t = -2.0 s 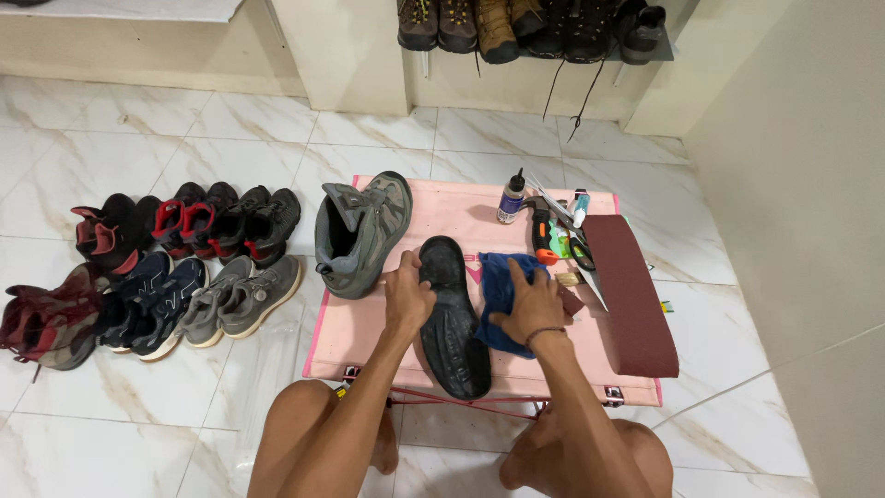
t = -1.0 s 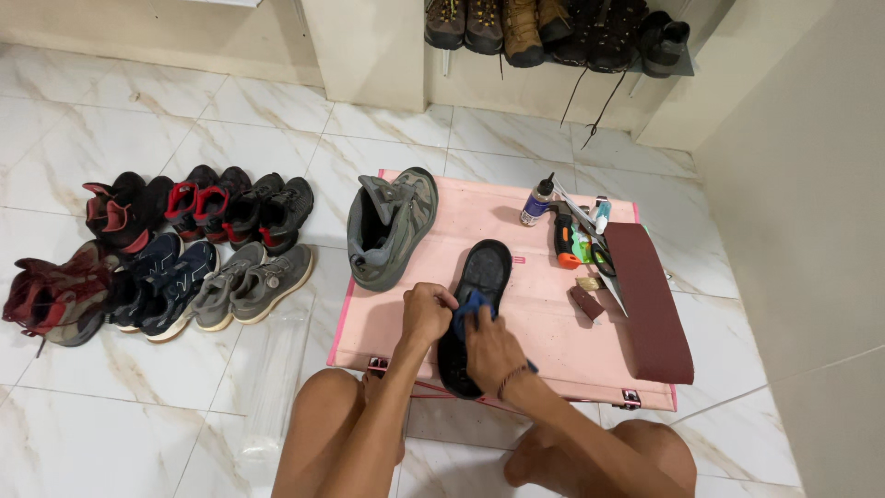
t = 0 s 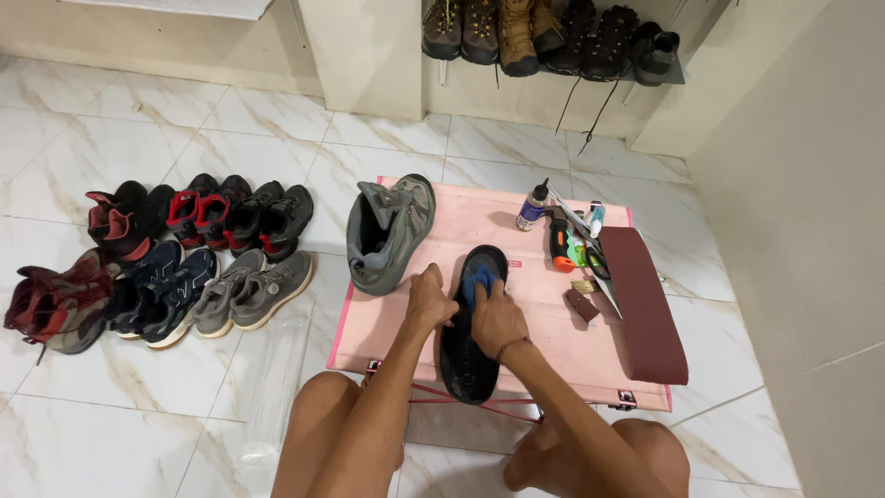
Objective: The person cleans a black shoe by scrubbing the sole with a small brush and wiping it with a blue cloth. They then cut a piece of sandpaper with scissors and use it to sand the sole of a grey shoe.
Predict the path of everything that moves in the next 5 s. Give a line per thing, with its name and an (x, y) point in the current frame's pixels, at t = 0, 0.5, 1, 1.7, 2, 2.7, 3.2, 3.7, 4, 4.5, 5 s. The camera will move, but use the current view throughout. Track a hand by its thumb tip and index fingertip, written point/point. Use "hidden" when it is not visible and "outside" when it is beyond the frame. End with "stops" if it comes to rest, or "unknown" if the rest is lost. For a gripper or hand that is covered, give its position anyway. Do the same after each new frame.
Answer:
blue cloth: (478, 285) (474, 292) (473, 300) (484, 263) (470, 336) (470, 328) (475, 291) (474, 282) (470, 321) (479, 269) (485, 360)
left hand: (447, 311)/(441, 290) (445, 309)/(440, 295) (451, 314)/(444, 307) stops
right hand: (480, 314)/(479, 287) (479, 303)/(475, 288) (479, 299)/(476, 286) (475, 283)/(488, 258) (463, 369)/(473, 343) (458, 354)/(468, 354) (470, 320)/(476, 293) (473, 292)/(473, 273) (463, 343)/(464, 321) (476, 289)/(481, 265) (475, 331)/(474, 324)

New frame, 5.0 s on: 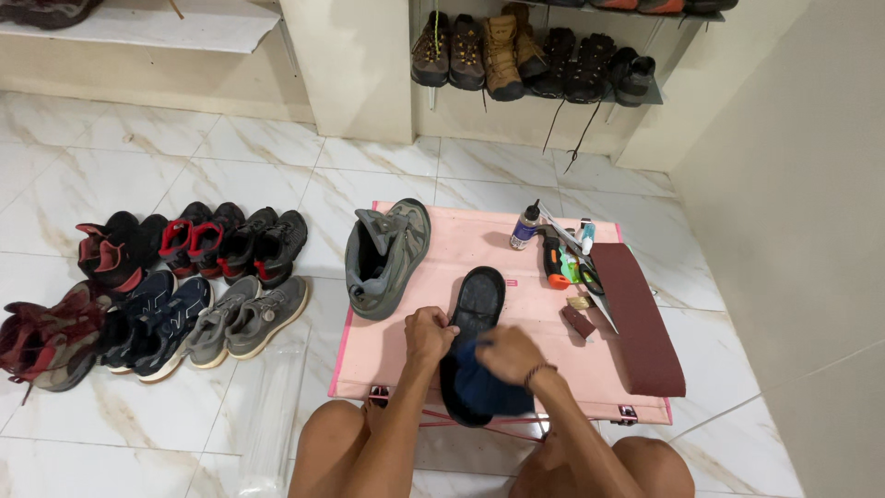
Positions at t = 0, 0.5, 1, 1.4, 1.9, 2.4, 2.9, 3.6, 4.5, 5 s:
black shoe sole: (472, 339) (471, 342) (470, 350) (472, 339) (492, 269) (480, 244) (483, 230) (516, 274) (482, 292) (472, 245)
blue cloth: (487, 380) (458, 373) (475, 317) (500, 406) (553, 340) (506, 337) (505, 334) (529, 329) (511, 332) (518, 356)
left hand: (455, 330)/(449, 326) (448, 325)/(447, 329) (444, 325)/(448, 322) (446, 324)/(448, 320) (479, 257)/(479, 255) (457, 226)/(457, 213) (461, 218)/(461, 211) (527, 301)/(533, 267) (477, 298)/(475, 286) (460, 241)/(457, 233)
right hand: (475, 351)/(473, 344) (469, 391)/(455, 375) (464, 348)/(463, 317) (497, 396)/(477, 392) (558, 327)/(559, 300) (507, 345)/(500, 339) (504, 360)/(484, 338) (514, 256)/(515, 254) (521, 287)/(515, 284) (516, 332)/(516, 322)

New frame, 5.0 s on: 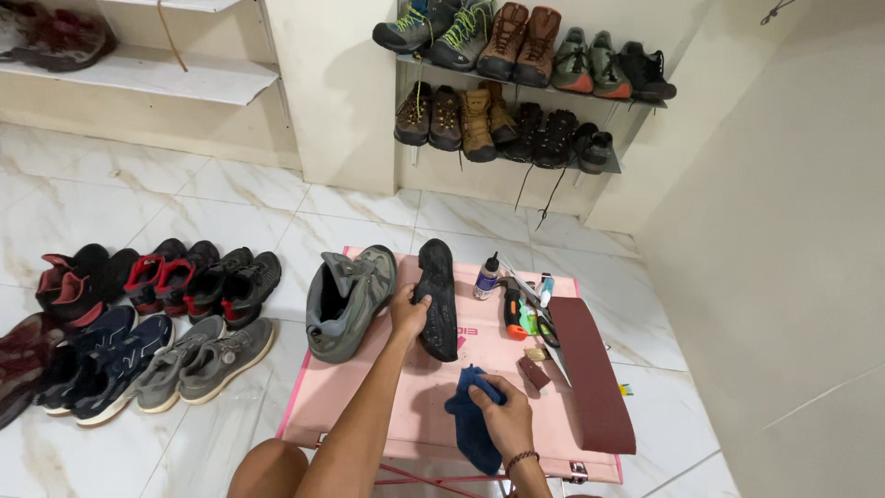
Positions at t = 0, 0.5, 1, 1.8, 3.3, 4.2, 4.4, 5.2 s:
blue cloth: (473, 415) (492, 375) (477, 388) stops
long maroon sandpaper strip: (592, 373) (592, 373) (592, 373) (586, 367) (415, 388) (449, 355) (446, 331) (452, 348)
black-handled scissors: (549, 342) (549, 342) (549, 342) (549, 342) (538, 332) (541, 377) (520, 426) (494, 420)
left hand: (427, 296)/(425, 287) (397, 296)/(404, 263) (365, 326)/(352, 305) (427, 369)/(427, 353) (460, 387)/(468, 361) (443, 348)/(464, 324) (441, 319)/(446, 312) (451, 337)/(462, 328)
right hand: (473, 390)/(475, 380) (498, 369)/(509, 355) (502, 385)/(506, 372) (576, 359)/(587, 371) (542, 337)/(550, 326) (552, 396)/(531, 377) (533, 464)/(504, 421) (505, 453)/(482, 418)

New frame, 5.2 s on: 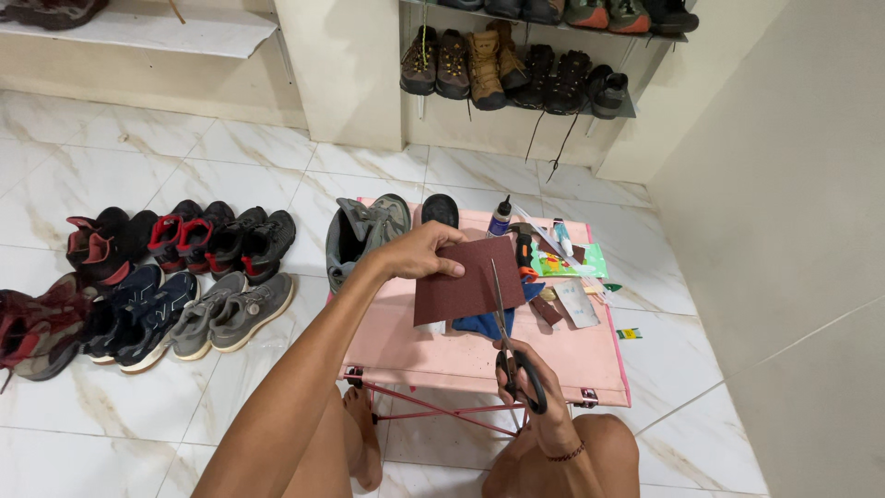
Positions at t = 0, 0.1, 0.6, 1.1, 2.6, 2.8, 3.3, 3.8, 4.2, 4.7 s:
long maroon sandpaper strip: (467, 281) (465, 281) (457, 272) (448, 259) (446, 266) (440, 268) (437, 274) (433, 280) (433, 282) (428, 286)
black-handled scissors: (507, 346) (505, 345) (495, 318) (489, 296) (485, 283) (485, 286) (484, 287) (479, 291) (477, 290) (472, 294)
left hand: (465, 273)/(476, 264) (462, 272)/(474, 265) (454, 259)/(470, 250) (452, 247)/(461, 235) (454, 255)/(462, 244) (451, 256)/(458, 245) (451, 263)/(459, 253) (448, 268)/(451, 260) (449, 272)/(453, 265) (441, 276)/(448, 266)
right hand: (518, 371)/(497, 344) (513, 368)/(494, 345) (502, 334)/(483, 323) (493, 310)/(480, 301) (485, 287)/(476, 290) (483, 291)/(480, 300) (481, 289)/(481, 301) (474, 293)/(490, 297) (476, 295)/(489, 298) (467, 302)/(482, 304)

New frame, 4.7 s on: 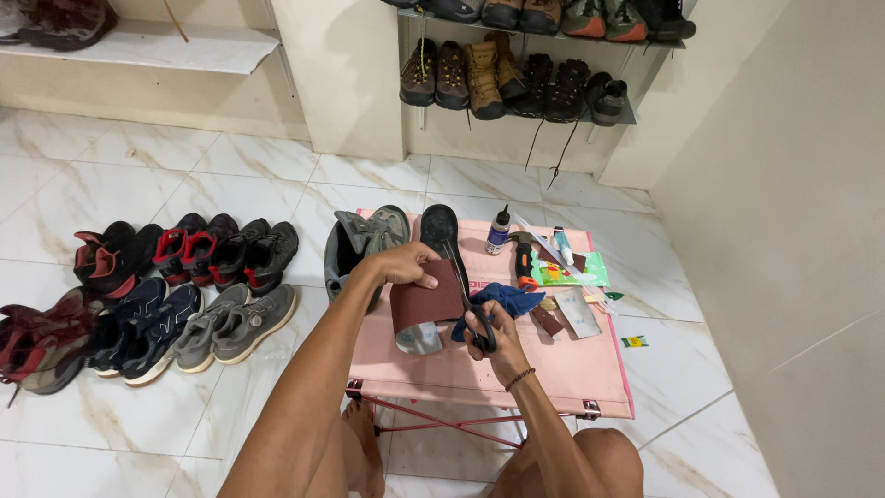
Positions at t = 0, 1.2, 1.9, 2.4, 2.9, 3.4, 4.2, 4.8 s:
long maroon sandpaper strip: (426, 296) (418, 283) (445, 256) (495, 245) (561, 261) (557, 278) stops
black-handled scissors: (470, 304) (522, 283) (555, 283) (562, 299) (570, 321) stops
small cut sandpaper piece: (449, 321) (449, 321) (449, 321) (449, 321) (452, 322) (459, 284) (482, 312) (497, 307)
grey hiking shoe: (359, 243) (359, 243) (359, 243) (359, 243) (359, 243) (359, 243) (370, 255) (397, 260)
left hand: (439, 286)/(447, 276) (425, 271)/(436, 256) (444, 241)/(437, 233) (474, 204)/(467, 199) (445, 346)/(459, 309) (451, 287)/(453, 283) (388, 278)/(360, 227) (386, 253)/(363, 247)
right hand: (465, 313)/(480, 314) (502, 309)/(518, 302) (562, 295)/(561, 280) (524, 266)/(523, 250) (577, 256)/(588, 246) (534, 273)/(545, 262) (491, 314)/(487, 323) (505, 307)/(504, 314)

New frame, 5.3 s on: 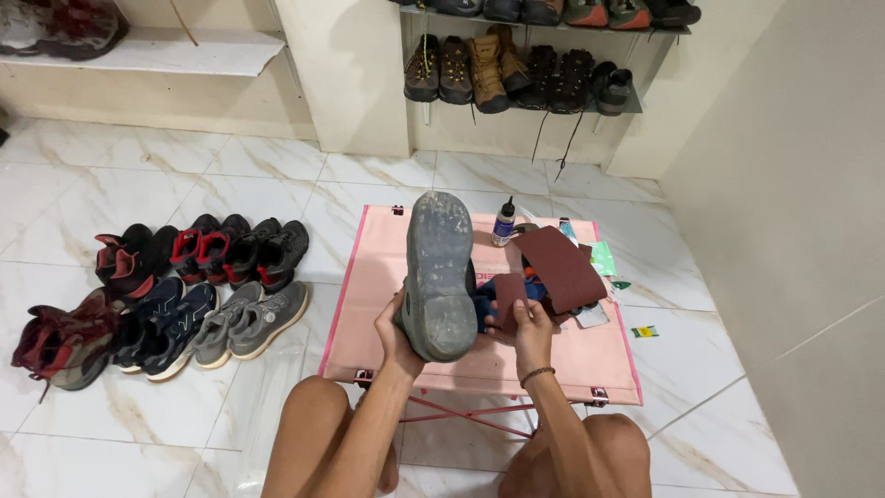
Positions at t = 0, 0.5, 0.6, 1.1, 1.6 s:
black shoe sole: (472, 281) (446, 236) (452, 224) (374, 216) (396, 223)
small cut sandpaper piece: (510, 299) hidden hidden hidden (485, 211)
grey hiking shoe: (440, 277) (384, 234) (385, 225) (390, 206) (434, 258)
left hand: (402, 288)/(418, 284) (362, 267)/(381, 261) (367, 265)/(375, 273) (381, 258)/(390, 264) (425, 292)/(430, 299)
right hand: (517, 302)/(512, 301) (442, 265)/(456, 239) (455, 253)/(460, 230) (437, 223)/(426, 241) (506, 219)/(495, 208)

